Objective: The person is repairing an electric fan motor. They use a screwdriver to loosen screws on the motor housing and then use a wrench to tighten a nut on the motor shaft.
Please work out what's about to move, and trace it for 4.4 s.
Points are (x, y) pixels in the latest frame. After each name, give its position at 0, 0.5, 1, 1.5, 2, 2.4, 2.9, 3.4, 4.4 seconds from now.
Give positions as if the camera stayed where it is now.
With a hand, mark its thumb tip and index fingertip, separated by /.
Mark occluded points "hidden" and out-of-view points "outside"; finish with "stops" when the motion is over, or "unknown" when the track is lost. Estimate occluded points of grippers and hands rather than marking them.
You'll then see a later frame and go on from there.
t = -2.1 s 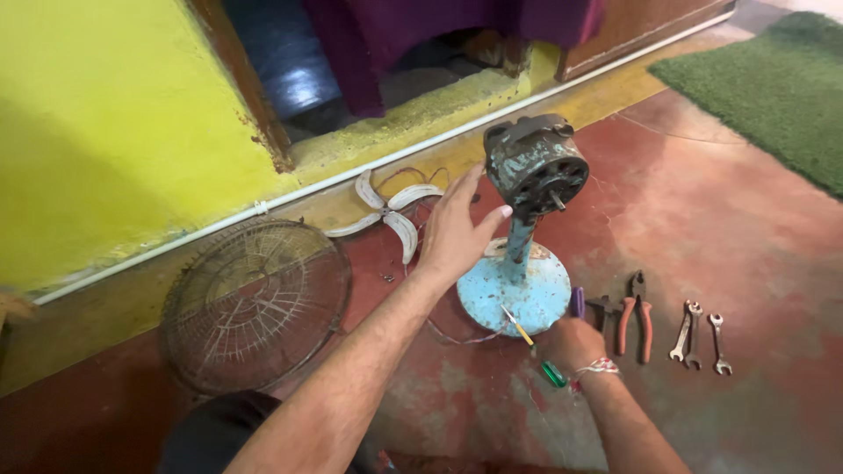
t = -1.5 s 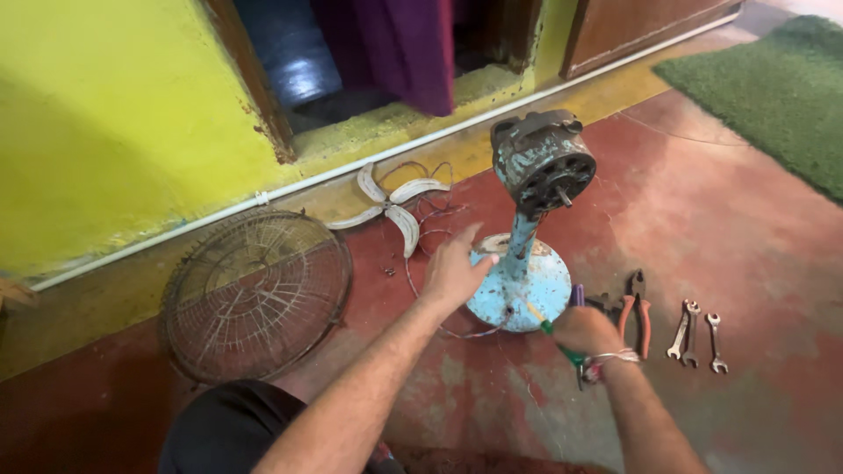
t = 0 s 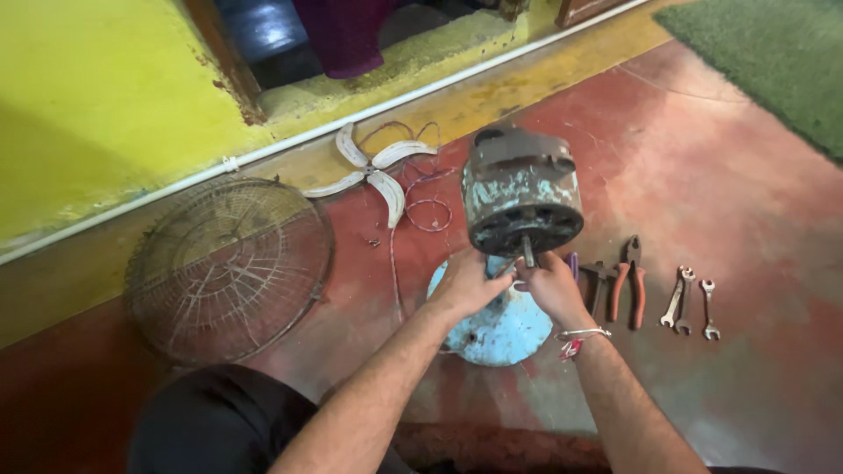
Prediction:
green-handled screwdriver: (555, 227) (595, 231) (730, 130) (689, 93) (661, 81) (684, 84) (680, 108) (653, 116) (643, 108)
fan motor on blue stand: (511, 244) (510, 265) (509, 286) (505, 275) (514, 272) (513, 284) stops
left hand: (511, 278)/(505, 258) (469, 251)/(471, 208) (548, 167)/(536, 168) (537, 160)/(528, 172) (542, 151)/(530, 156) (560, 126)/(550, 157) (549, 128)/(546, 161) (548, 128)/(546, 160) (542, 126)/(541, 157)
right hand: (520, 261)/(519, 259) (589, 246)/(593, 231) (806, 42)/(799, 82) outside/(734, 29) outside outside/(709, 35) (776, 8)/(719, 45) (703, 36)/(704, 37) (662, 43)/(698, 30)

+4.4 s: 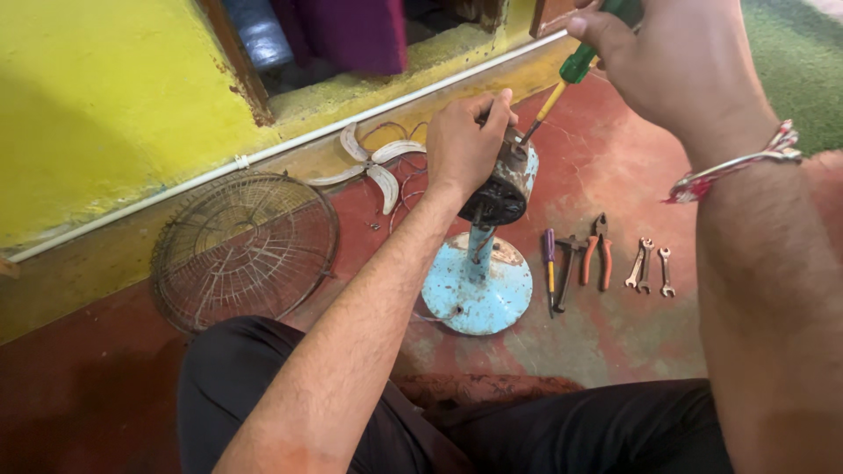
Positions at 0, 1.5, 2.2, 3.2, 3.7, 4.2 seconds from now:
left hand: (508, 93)/(510, 121) (508, 92)/(510, 117) (505, 90)/(508, 117) (550, 157)/(461, 103) (539, 156)/(465, 104) (540, 157)/(468, 103)

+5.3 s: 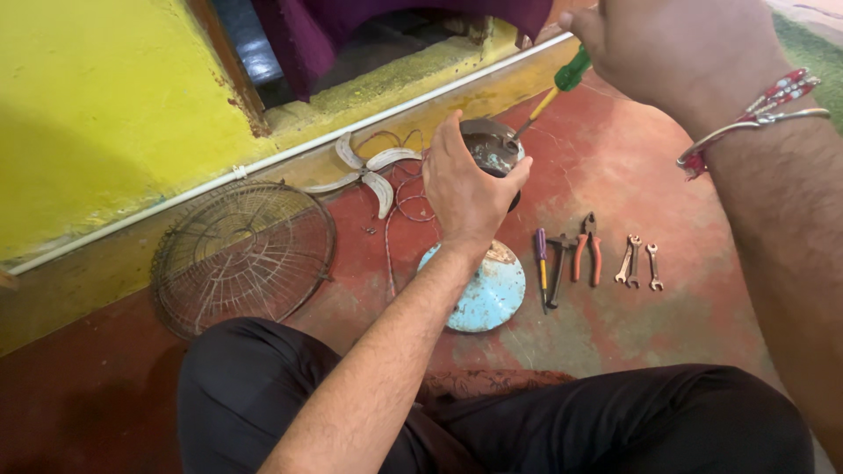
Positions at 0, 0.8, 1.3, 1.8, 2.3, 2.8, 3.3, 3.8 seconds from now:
right hand: (574, 27)/(612, 28) (578, 23)/(591, 21) (585, 41)/(576, 21) (571, 39)/(610, 21) (582, 45)/(591, 29) (576, 57)/(585, 36) (578, 64)/(576, 34) (581, 59)/(576, 41)

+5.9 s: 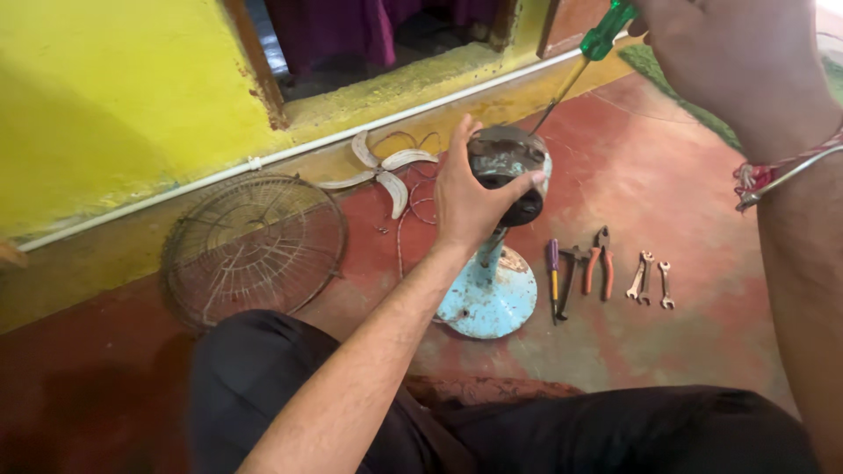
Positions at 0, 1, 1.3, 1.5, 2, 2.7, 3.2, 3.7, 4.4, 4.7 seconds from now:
green-handled screwdriver: (594, 46) (481, 57) (461, 70) (467, 66) (462, 74) (462, 78) (456, 83) (445, 74) (446, 78) (454, 80)
left hand: (538, 182)/(467, 116) (521, 170)/(478, 128) (480, 124)/(471, 98) (475, 95)/(459, 60) (462, 83)/(466, 62) (461, 82)/(468, 64) (453, 95)/(451, 61) (451, 87)/(449, 64) (456, 51)/(469, 61) (462, 71)/(468, 60)
right hand: outside/(645, 7) (469, 10)/(483, 5) (439, 33)/(458, 18) (445, 32)/(462, 23) (434, 52)/(428, 18) (435, 50)/(456, 35) (430, 60)/(445, 26) (453, 60)/(477, 44) (496, 196)/(500, 131) (489, 193)/(495, 126)

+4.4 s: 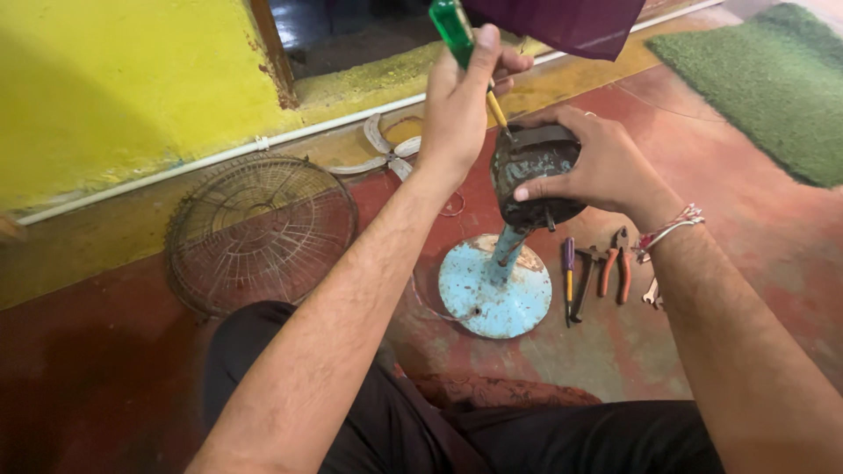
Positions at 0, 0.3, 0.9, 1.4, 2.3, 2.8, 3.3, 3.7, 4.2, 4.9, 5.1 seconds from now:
left hand: (487, 37)/(500, 48) (493, 59)/(500, 46) (476, 63)/(471, 48) (486, 60)/(460, 37) (488, 64)/(487, 60) (471, 65)/(480, 62) (466, 64)/(477, 62) (469, 65)/(481, 64) (482, 66)/(489, 63) stops
right hand: (521, 198)/(528, 125) (513, 194)/(523, 121) (509, 185)/(532, 122) stops

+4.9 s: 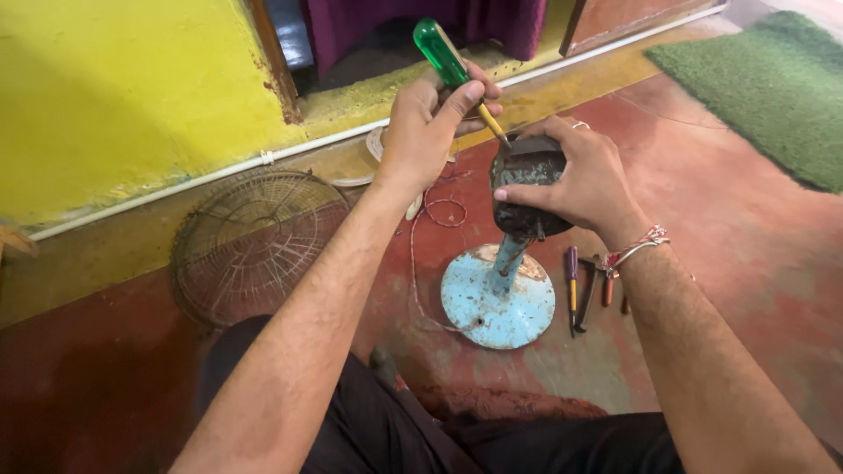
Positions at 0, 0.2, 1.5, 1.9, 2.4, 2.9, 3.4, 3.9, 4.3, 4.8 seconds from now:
green-handled screwdriver: (465, 86) (469, 79) (487, 84) (493, 87) (478, 91) (483, 91) (482, 92) (480, 94) (485, 109) (472, 94)
left hand: (479, 79)/(485, 76) (482, 83)/(485, 76) outside/(505, 11) outside/(473, 33) outside/(444, 35) outside/(453, 36) outside/(449, 38) outside/(446, 37) outside/(433, 42) outside/(432, 40)
right hand: (502, 194)/(526, 139) (503, 194)/(524, 141) (511, 136)/(512, 136) (521, 200)/(524, 138) (515, 191)/(528, 141) stops

